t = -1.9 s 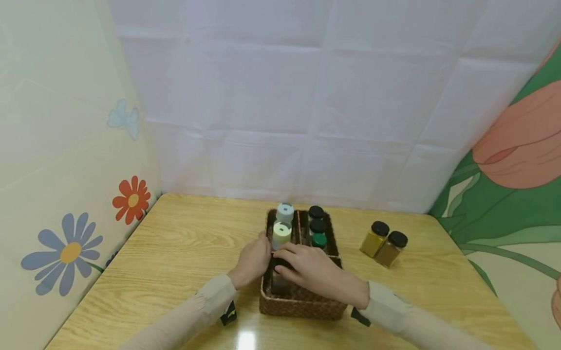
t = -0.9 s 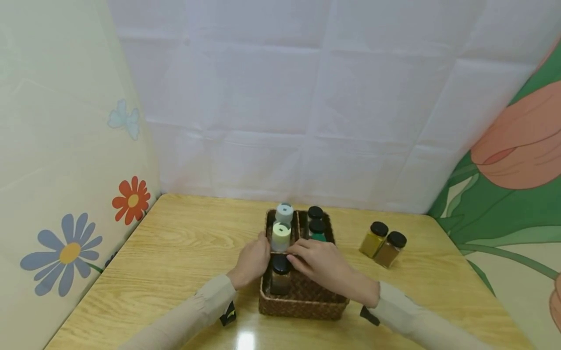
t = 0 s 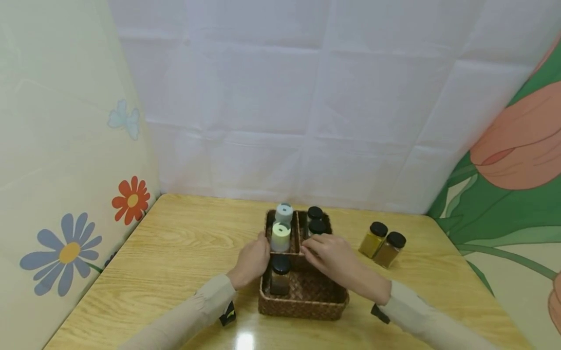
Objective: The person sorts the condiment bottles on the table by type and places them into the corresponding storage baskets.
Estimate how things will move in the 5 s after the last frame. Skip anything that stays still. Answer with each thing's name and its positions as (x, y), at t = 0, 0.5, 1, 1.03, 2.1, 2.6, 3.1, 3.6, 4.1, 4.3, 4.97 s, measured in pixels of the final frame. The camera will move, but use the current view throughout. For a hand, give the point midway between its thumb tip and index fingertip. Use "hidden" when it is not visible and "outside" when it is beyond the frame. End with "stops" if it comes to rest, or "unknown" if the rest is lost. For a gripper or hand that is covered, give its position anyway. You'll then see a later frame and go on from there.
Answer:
right hand: (313, 250) (319, 249) (327, 246) (328, 247) (344, 237) (353, 229) (360, 228) (365, 229) (375, 230) (379, 229) (382, 227)

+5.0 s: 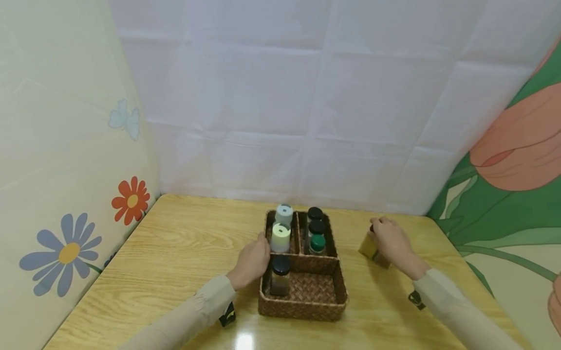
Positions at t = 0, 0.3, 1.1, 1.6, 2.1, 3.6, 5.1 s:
yellow spice jar with black lid: (370, 242) (370, 242) (367, 242) (368, 241) (369, 240) (361, 238) (352, 248)
right hand: (383, 228) (381, 228) (380, 229) (380, 229) (380, 229) (375, 219) (366, 218)

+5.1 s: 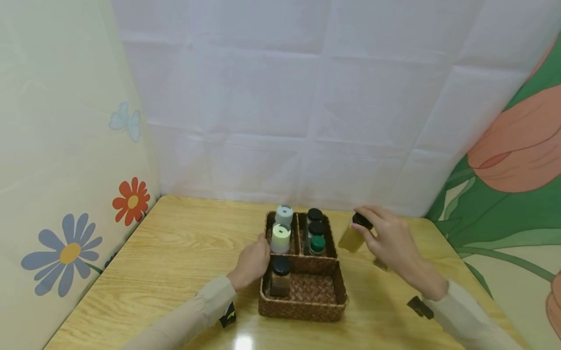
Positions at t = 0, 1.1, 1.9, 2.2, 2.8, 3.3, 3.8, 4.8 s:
yellow spice jar with black lid: (355, 234) (336, 248) (315, 258) (310, 262) (303, 271) (301, 276) stops
right hand: (365, 218) (344, 232) (321, 244) (315, 248) (306, 260) (303, 269) stops

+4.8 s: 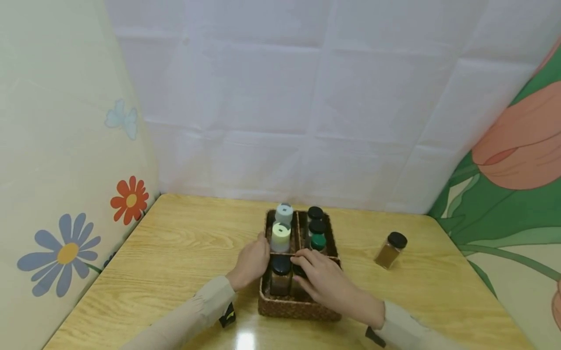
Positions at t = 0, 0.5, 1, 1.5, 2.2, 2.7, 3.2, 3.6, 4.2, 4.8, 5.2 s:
right hand: (302, 271) (303, 268) (309, 265) (321, 262) (335, 257) (351, 249) (366, 238) (386, 237) (397, 239) (403, 241) (403, 247)

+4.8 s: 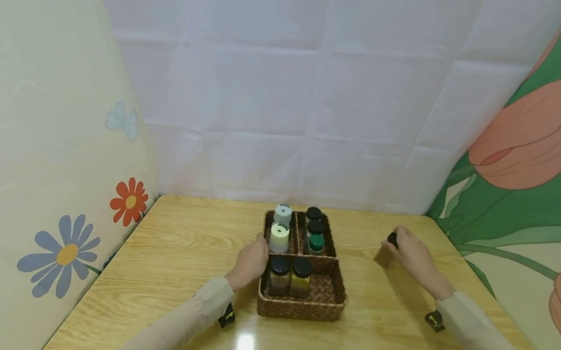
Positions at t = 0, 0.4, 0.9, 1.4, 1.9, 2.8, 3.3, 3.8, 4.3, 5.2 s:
light brown spice jar with black lid: (387, 251) (385, 250) (384, 248) (380, 245) (381, 246) (367, 252) (353, 251) (341, 254) (329, 260) (319, 278)
right hand: (401, 241) (401, 247) (400, 246) (395, 239) (390, 237) (371, 237) (363, 241) (351, 246) (339, 253) (326, 274)

